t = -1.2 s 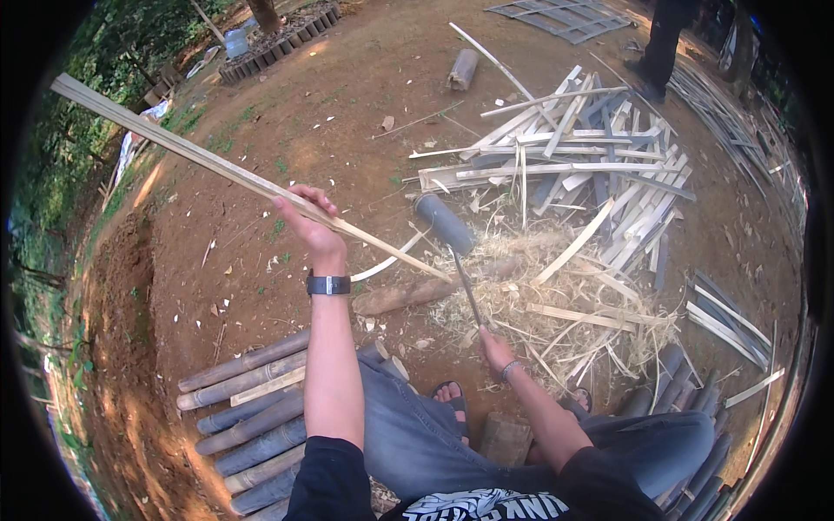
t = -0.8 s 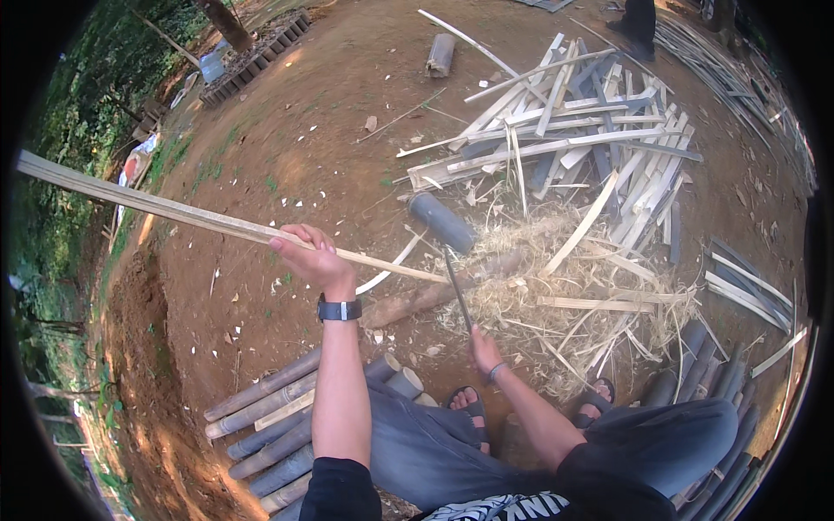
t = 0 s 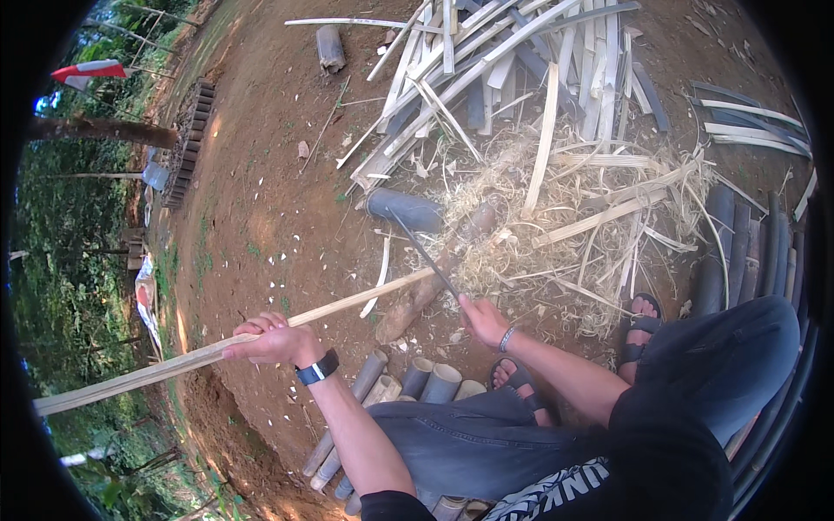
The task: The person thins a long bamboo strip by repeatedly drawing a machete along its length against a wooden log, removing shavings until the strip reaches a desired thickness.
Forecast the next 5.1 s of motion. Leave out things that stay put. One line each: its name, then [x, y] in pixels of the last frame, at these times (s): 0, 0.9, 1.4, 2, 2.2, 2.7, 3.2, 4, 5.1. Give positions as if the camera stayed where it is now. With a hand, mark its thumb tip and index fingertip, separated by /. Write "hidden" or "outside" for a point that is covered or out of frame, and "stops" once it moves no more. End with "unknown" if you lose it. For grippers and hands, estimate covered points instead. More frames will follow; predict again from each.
long pale bamboo strip: [248, 340] [245, 347] [246, 355] [246, 358] [244, 360] [240, 360] [245, 360] [264, 345] [264, 347]
machete: [431, 262] [430, 258] [421, 249] [433, 263] [450, 282] [454, 282] [454, 282] [400, 267] [406, 300]
left hand: [221, 359]/[256, 336] [222, 367]/[257, 345] [226, 374]/[260, 352] [227, 373]/[262, 350] [229, 378]/[263, 355] [226, 375]/[261, 351] [229, 378]/[264, 352] [219, 377]/[256, 350] [219, 364]/[256, 354]
right hand: [463, 296]/[471, 330] [464, 287]/[478, 325] [459, 287]/[473, 319] [460, 302]/[478, 328] [470, 302]/[493, 326] [473, 302]/[494, 327] [477, 303]/[498, 332] [436, 318]/[448, 337] [439, 328]/[459, 354]

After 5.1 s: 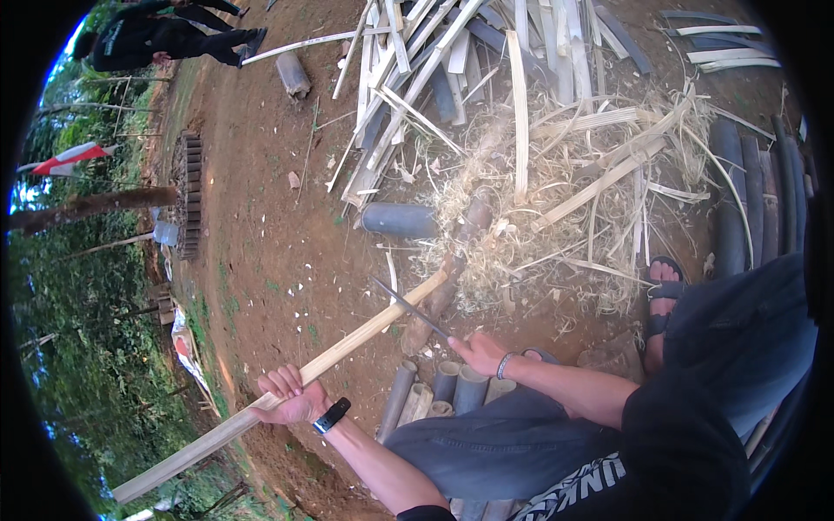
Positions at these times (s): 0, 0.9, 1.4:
long pale bamboo strip: [284, 389] [266, 399] [280, 394]
machete: [417, 313] [429, 293] [436, 31]
left hand: [246, 413]/[278, 396] [249, 400]/[286, 391] [222, 434]/[246, 428]
right hand: [454, 335]/[481, 355] [452, 332]/[477, 356] [514, 173]/[551, 171]

